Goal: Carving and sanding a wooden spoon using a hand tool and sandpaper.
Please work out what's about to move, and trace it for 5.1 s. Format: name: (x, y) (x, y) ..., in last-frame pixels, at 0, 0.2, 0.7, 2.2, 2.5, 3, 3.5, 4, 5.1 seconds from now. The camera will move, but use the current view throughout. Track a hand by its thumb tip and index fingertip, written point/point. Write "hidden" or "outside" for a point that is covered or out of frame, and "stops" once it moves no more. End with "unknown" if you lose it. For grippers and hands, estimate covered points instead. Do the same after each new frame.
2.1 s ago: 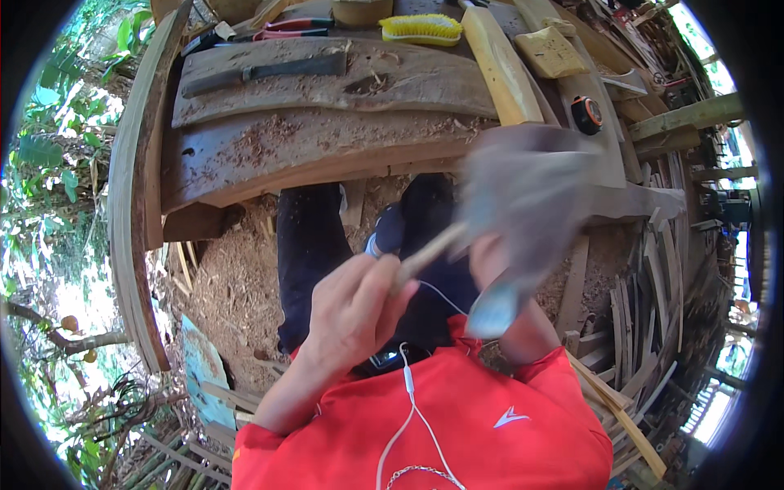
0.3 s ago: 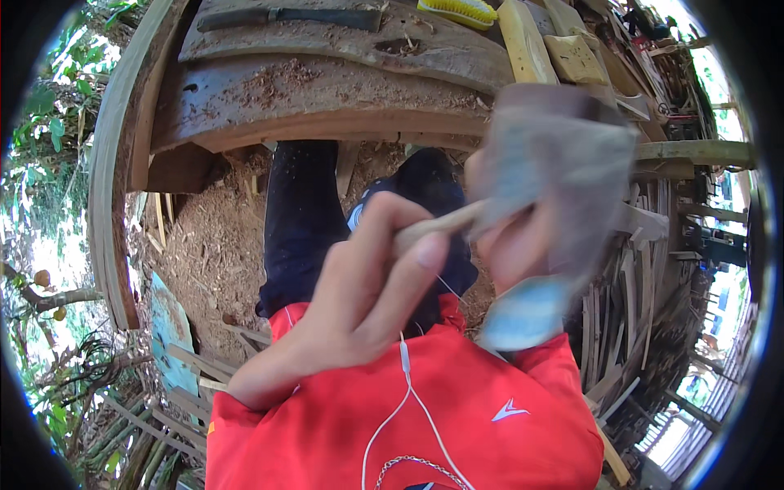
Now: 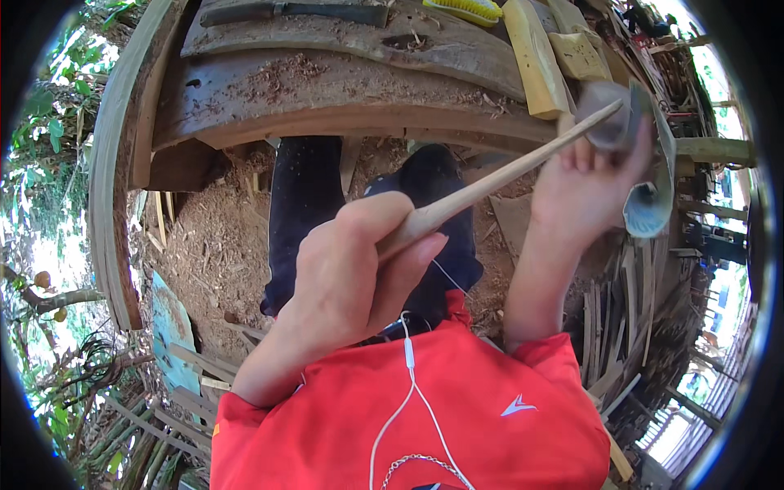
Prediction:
carved wooden spoon: (484, 187) (481, 170) (494, 170) (498, 221) (469, 222) (452, 187) (480, 212) (474, 232) (447, 166)
brown sandpaper sheet with blue backing: (637, 141) (567, 129) (516, 150) (603, 149) (547, 172) (528, 144) (597, 148) (561, 163) (602, 108)
left hand: (439, 240)/(410, 200) (430, 232)/(402, 195) (433, 232)/(430, 185) (471, 252)/(454, 228) (458, 245)/(442, 226) (441, 220)/(422, 207) (384, 177)/(413, 285) (470, 265)/(452, 242) (360, 217)/(372, 221)
right hand: (608, 145)/(589, 116) (592, 139)/(559, 103) (541, 214)/(520, 156) (551, 175)/(519, 165) (583, 126)/(561, 123) (456, 150)/(461, 126) (510, 167)/(519, 132) (517, 183)/(502, 172) (613, 129)/(549, 97)

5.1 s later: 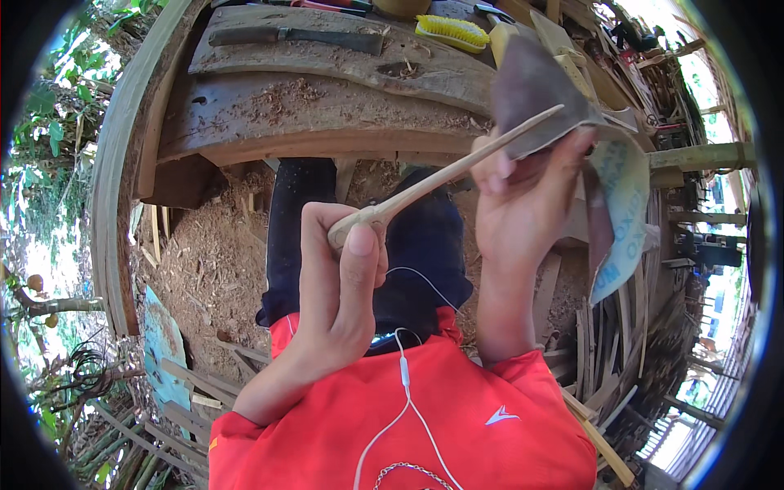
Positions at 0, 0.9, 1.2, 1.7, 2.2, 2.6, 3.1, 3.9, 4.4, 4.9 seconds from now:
carved wooden spoon: (435, 181) (436, 200) (403, 209) (410, 221) (411, 210) (415, 193) (396, 202) (367, 221) (384, 224) (385, 184)
brown sandpaper sheet with blue backing: (576, 122) (542, 110) (500, 120) (505, 152) (500, 135) (540, 99) (542, 107) (486, 132) (463, 157) (479, 92)
left hand: (356, 226)/(367, 232) (413, 239)/(388, 240) (387, 236)/(364, 241) (389, 248)/(361, 235) (375, 230)/(358, 225) (375, 225)/(348, 223) (350, 223)/(356, 248) (322, 207)/(346, 294) (379, 252)/(385, 262) (375, 214)/(375, 213)
right hand: (587, 142)/(527, 116) (523, 111)/(503, 105) (428, 141)/(436, 147) (497, 120)/(498, 110) (507, 100)/(505, 115) (490, 116)/(483, 110) (510, 99)/(482, 89) (503, 96)/(475, 94) (416, 169)/(423, 138) (440, 93)/(441, 95)

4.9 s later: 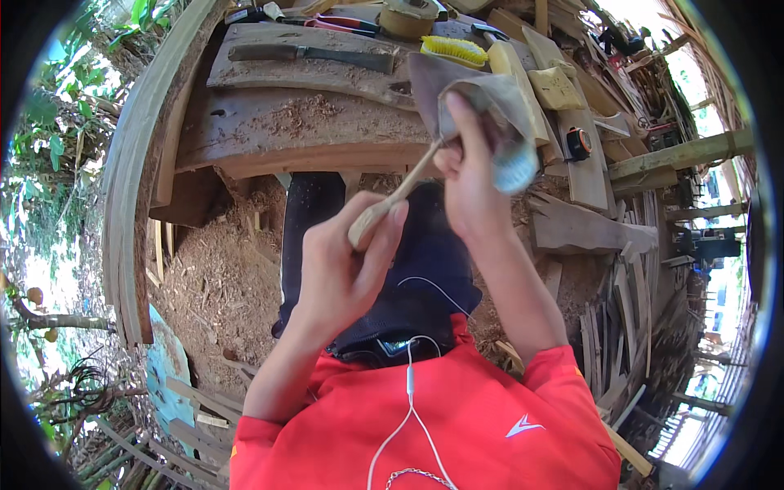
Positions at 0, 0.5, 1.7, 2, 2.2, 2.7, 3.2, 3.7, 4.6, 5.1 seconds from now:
carved wooden spoon: (405, 187) (367, 187) (356, 117) (345, 98) (345, 93) (344, 95) (359, 86) (367, 50) (390, 78) (372, 52)
brown sandpaper sheet with blue backing: (484, 104) (405, 115) (390, 41) (389, 25) (400, 19) (385, 30) (390, 26) (422, 8) (439, 83) (414, 31)
left hand: (398, 214)/(396, 215) (383, 196)/(379, 193) (365, 138)/(355, 137) (351, 122)/(338, 127) (345, 122)/(336, 126) (368, 88)/(354, 94) (373, 89)/(356, 99) (368, 67)/(347, 70) (359, 104)/(345, 89) (339, 74)/(330, 58)
right hand: (451, 106)/(451, 108) (378, 119)/(377, 108) (363, 57)/(357, 65) (373, 35)/(358, 44) (376, 24)/(362, 31) (383, 27)/(384, 41) (396, 18)/(398, 35) (405, 10)/(411, 18) (400, 78)/(401, 83) (400, 37)/(388, 51)

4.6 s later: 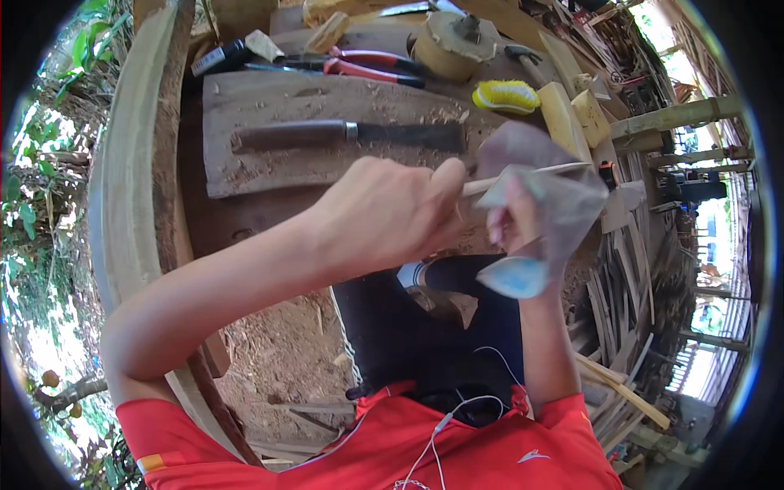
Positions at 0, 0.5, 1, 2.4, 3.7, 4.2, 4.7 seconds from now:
carved wooden spoon: (488, 184) (473, 156) (463, 144) (460, 197) (448, 175) (469, 165) (456, 164)
brown sandpaper sheet with blue backing: (549, 202) (541, 148) (619, 168) (545, 163) (514, 146) (550, 133) (527, 130)
left hand: (452, 218)/(429, 195) (424, 179)/(411, 158) (406, 173)/(391, 165) (433, 233)/(407, 224) (451, 201)/(423, 209) (452, 199)/(420, 201) (444, 189)/(419, 198)
right hand: (503, 189)/(496, 186) (528, 159)/(495, 157) (619, 154)/(600, 161) (508, 159)/(502, 173) (501, 134)/(501, 166) (498, 150)/(490, 167) (506, 125)/(494, 142)

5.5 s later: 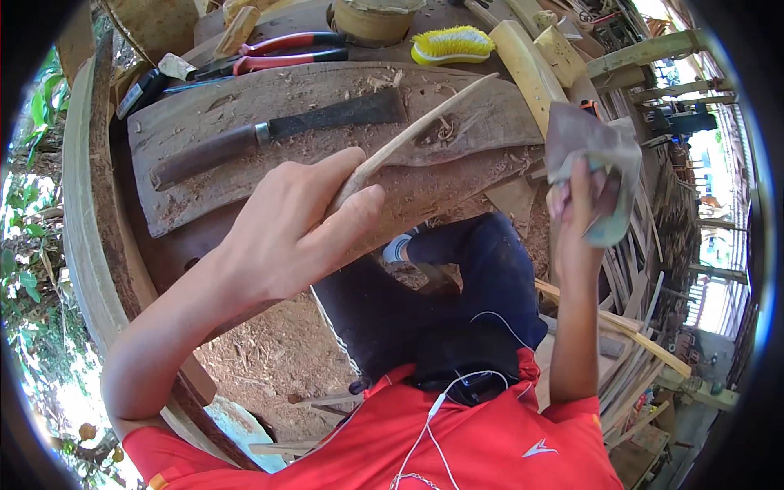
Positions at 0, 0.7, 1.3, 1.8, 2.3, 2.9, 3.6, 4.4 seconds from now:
carved wooden spoon: (408, 135) (411, 144) (398, 202) (413, 233) (426, 229) (443, 247) (442, 235) (384, 180)
brown sandpaper sheet with blue backing: (597, 157) (466, 108) (455, 102) (455, 102) (455, 102) (455, 102) (455, 102) (526, 118)
left hand: (375, 193)/(347, 199) (399, 208)/(361, 198) (387, 237)/(366, 210) (367, 247)/(364, 227) (377, 254)/(369, 228) (390, 276)/(366, 230) (402, 257)/(373, 243) (380, 207)/(356, 209)
right hand: (571, 163)/(573, 164) (511, 156)/(499, 106) (436, 228)/(421, 166) (488, 248)/(501, 238) (523, 245)/(528, 230) (542, 247)/(545, 231) (520, 218)/(515, 213) (499, 148)/(515, 155)

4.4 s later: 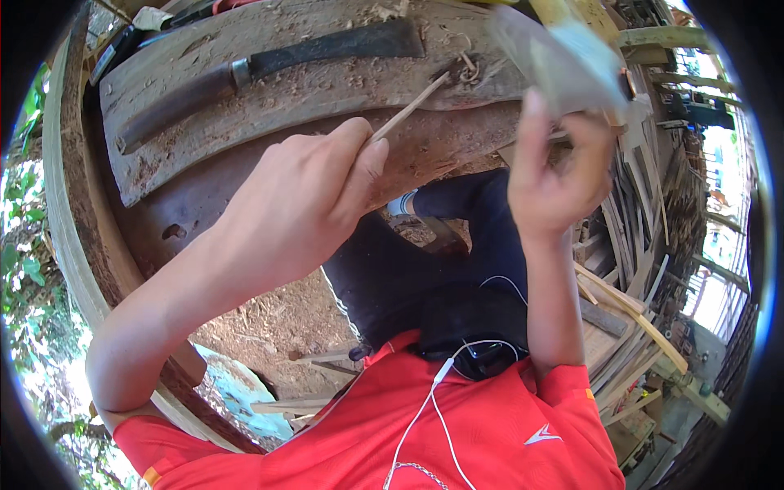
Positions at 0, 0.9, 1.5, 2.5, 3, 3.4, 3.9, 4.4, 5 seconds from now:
carved wooden spoon: (392, 125) (290, 258) (289, 263) (281, 280) (277, 262) (276, 255) (275, 254) (279, 266) (277, 268)
brown sandpaper sheet with blue backing: (561, 67) (324, 135) (255, 168) (253, 198) (239, 144) (238, 137) (237, 126) (242, 130) (240, 155)
left hand: (386, 156)/(357, 159) (317, 288)/(316, 301) (300, 274)/(305, 278) (293, 280)/(298, 286) (288, 275)/(296, 283) (293, 269)/(294, 276) (300, 271)/(296, 288) (293, 283)/(299, 275) (297, 284)/(289, 283)
right hand: (531, 96)/(549, 107) (357, 229)/(339, 219) (311, 251)/(289, 252) (309, 260)/(294, 261) (303, 232)/(292, 228) (279, 202)/(284, 198) (280, 209)/(294, 199) (287, 200)/(284, 190) (274, 222)/(294, 211)

